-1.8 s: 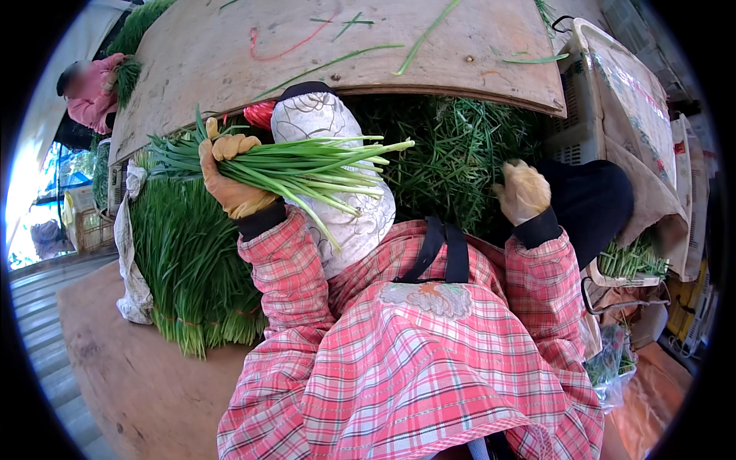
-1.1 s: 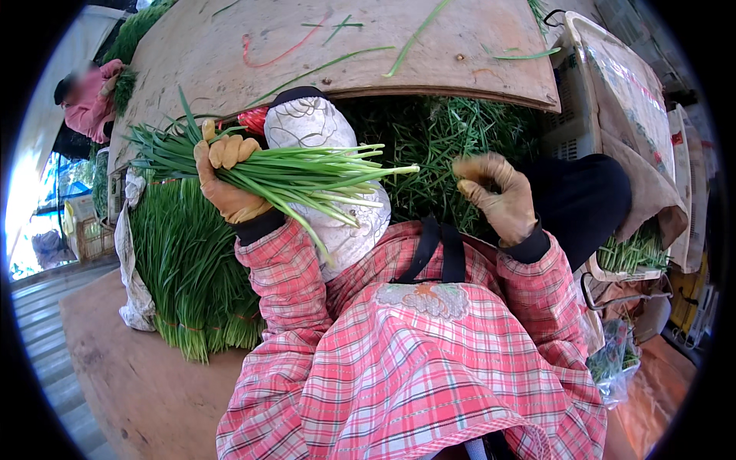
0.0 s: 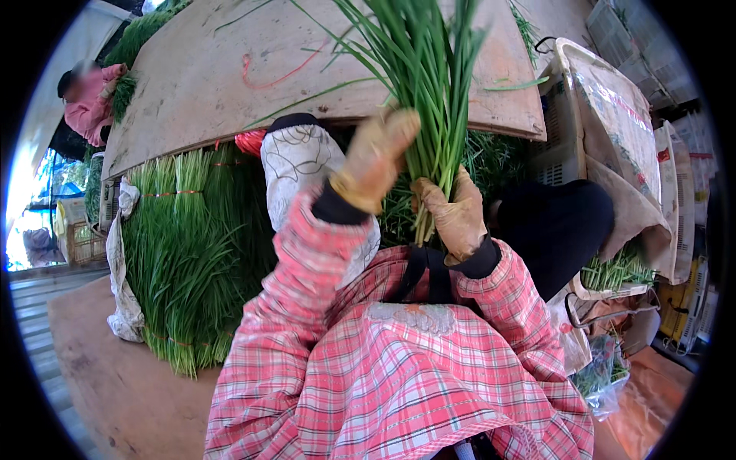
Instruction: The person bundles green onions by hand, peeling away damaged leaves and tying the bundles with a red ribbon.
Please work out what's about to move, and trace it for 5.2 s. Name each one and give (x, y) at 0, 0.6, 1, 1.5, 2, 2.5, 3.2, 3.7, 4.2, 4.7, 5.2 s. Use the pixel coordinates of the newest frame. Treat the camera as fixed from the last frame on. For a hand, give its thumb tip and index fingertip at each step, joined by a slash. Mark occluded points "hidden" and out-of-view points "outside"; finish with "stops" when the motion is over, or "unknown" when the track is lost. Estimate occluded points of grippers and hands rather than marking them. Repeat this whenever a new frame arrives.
slim bunch of green onions: (435, 103) (435, 135) (434, 133) (441, 130) (442, 138) (421, 130) (404, 121) (476, 160) (367, 146) (361, 188) (355, 220)
thin green onion leaf: (316, 94) (316, 94) (316, 94) (316, 94) (316, 94) (316, 94) (316, 94) (316, 94) (316, 94) (316, 94) (300, 98)
long leaf with yellow tip: (517, 86) (517, 86) (517, 86) (517, 86) (517, 86) (517, 86) (517, 86) (533, 101) (543, 111) (549, 117) (521, 116)
left hand: (416, 113)/(428, 106) (418, 197)/(436, 200) (422, 205)/(434, 208) (435, 233)/(414, 174) (425, 218)/(438, 208) (422, 199)/(428, 192) (415, 221)/(412, 232) (441, 250)/(440, 232) (323, 241)/(324, 232) (264, 236)/(278, 203) (258, 239)/(280, 217)
right hand: (419, 185)/(425, 165) (459, 198)/(453, 195) (434, 211)/(441, 195) (427, 205)/(431, 196) (457, 215)/(449, 201) (415, 227)/(421, 207) (391, 175)/(388, 175) (445, 186)/(437, 165) (459, 121)/(448, 120) (489, 116)/(486, 104) (368, 124)/(358, 96)

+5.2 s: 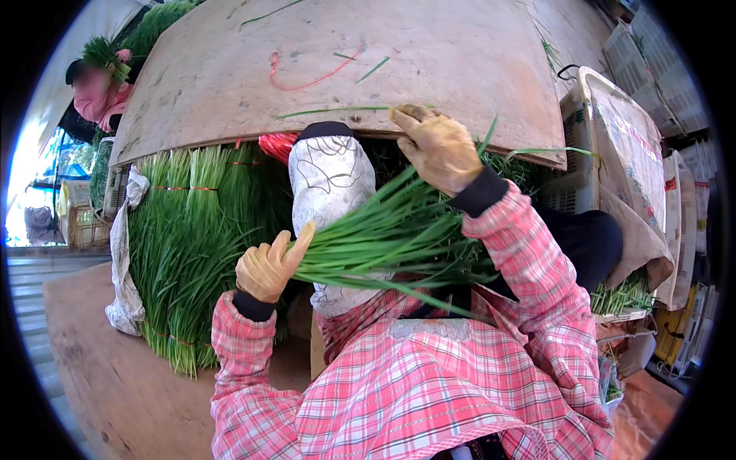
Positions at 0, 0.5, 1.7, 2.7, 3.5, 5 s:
slim bunch of green onions: (379, 236) (357, 254) (254, 140) (342, 226) (343, 253) (328, 251)
thin green onion leaf: (343, 109) (368, 195) hidden hidden hidden hidden
left hand: (279, 247)/(304, 226) (265, 259)/(280, 242) (263, 243)/(262, 234) (260, 253)/(262, 224) (232, 250)/(245, 234) (237, 260)/(228, 237)
right hand: (403, 142)/(395, 112) (401, 168)/(403, 164) (412, 233)/(408, 215) (409, 215)/(404, 192) (454, 167)/(445, 145) (436, 186)/(433, 178)

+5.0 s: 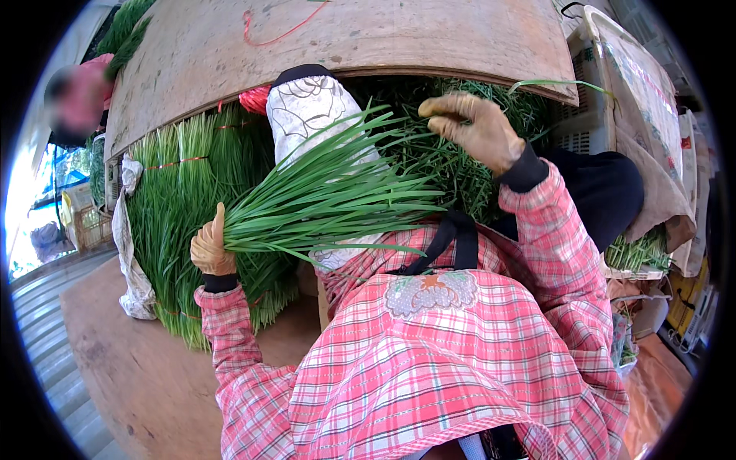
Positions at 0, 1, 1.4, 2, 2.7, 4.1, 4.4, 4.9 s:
slim bunch of green onions: (322, 201) (297, 204) (242, 53) outside (287, 5) stops
left hand: (232, 224)/(218, 202) (201, 221)/(208, 189) (140, 92)/(143, 60) (271, 53)/(259, 50) (255, 54)/(250, 50) (240, 73)/(235, 65) (241, 75)/(232, 59) (424, 82)/(439, 50)
right hand: (431, 119)/(427, 111) (463, 110)/(456, 125) (452, 138)/(451, 137) (452, 155)/(447, 154) (387, 48)/(384, 37) (476, 68)/(474, 68) (641, 146)/(640, 145) (631, 234)/(650, 229)

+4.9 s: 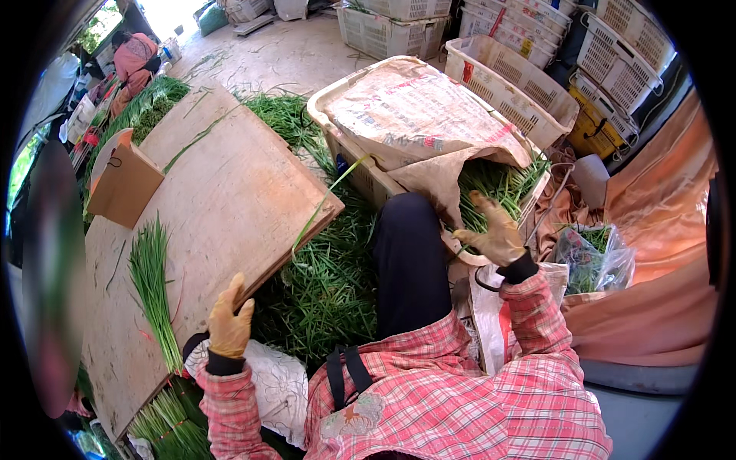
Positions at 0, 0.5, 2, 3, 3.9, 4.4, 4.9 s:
printed woven sack cover: (420, 121) (420, 120) (413, 120) (434, 116) (439, 78) (527, 128) (530, 127)
left hand: (248, 303)/(238, 278) (257, 317)/(248, 291) (290, 306)/(281, 284) (428, 169)/(416, 160) (542, 139)/(538, 84) (288, 284)/(283, 270) (320, 285)/(311, 258)
right hand: (463, 223)/(476, 194) (458, 183)/(461, 183) (428, 168)/(425, 181) (399, 206)/(402, 197) (532, 60)/(534, 47) (595, 175)/(590, 172) (528, 184)/(535, 162)

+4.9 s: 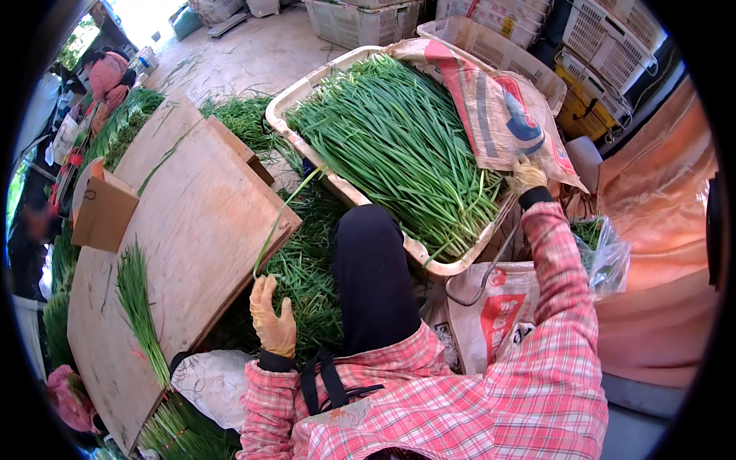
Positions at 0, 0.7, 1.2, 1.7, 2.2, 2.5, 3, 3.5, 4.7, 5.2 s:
thick bunch of green onions: hidden hidden hidden hidden (413, 177) (420, 172) (404, 180) (385, 204) (381, 197) (381, 197)
printed woven sack cover: (506, 115) (487, 115) stops
long leaf with yellow tip: (282, 213) (317, 219) hidden hidden hidden hidden hidden hidden hidden hidden
metal hook rod: (488, 274) (488, 274) (454, 288) (438, 283) stops
left hand: (285, 303)/(272, 279) (312, 254)/(316, 236) (316, 311)/(311, 295) (308, 311)/(304, 296) (312, 307)/(306, 293) (322, 309)/(319, 296) (295, 295)/(294, 280) (417, 242)/(421, 242) (404, 243)/(409, 241) (410, 255)/(409, 252)
right hand: (506, 178)/(514, 154) (443, 249)/(467, 202) (477, 260)/(484, 239) (478, 258)/(483, 249) (443, 241)/(461, 195) (465, 221)/(466, 190) (454, 240)/(471, 198) (424, 284)/(432, 251) (427, 234)/(453, 204) (426, 233)/(439, 203)

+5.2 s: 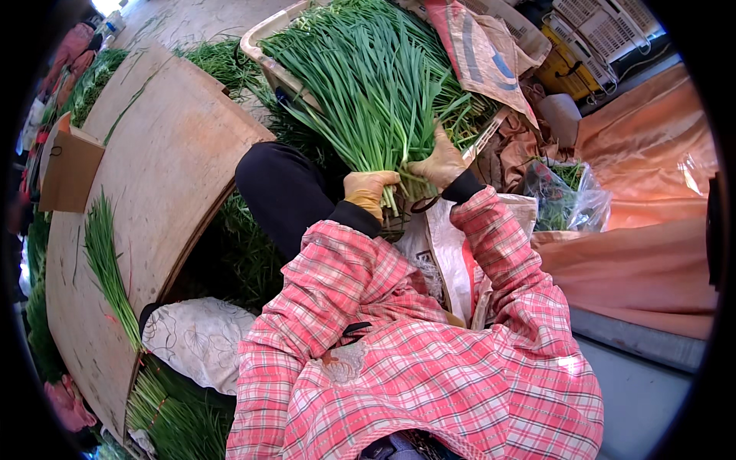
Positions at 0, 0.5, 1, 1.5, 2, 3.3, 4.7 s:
thick bunch of green onions: (362, 115) (352, 127) (354, 118) (351, 115) (318, 82) (190, 222) (87, 327)
left hand: (392, 174)/(391, 173) (387, 172)/(387, 175) (394, 166)/(397, 165) (396, 172)/(398, 175) (324, 130)/(338, 138) (215, 248)/(219, 236) (58, 329)/(57, 319)
right hand: (411, 150)/(422, 125) (414, 153)/(434, 142) (401, 191)/(401, 170) (414, 190)/(418, 152) (414, 158)/(433, 122) (209, 233)/(215, 225) (181, 281)/(137, 240)

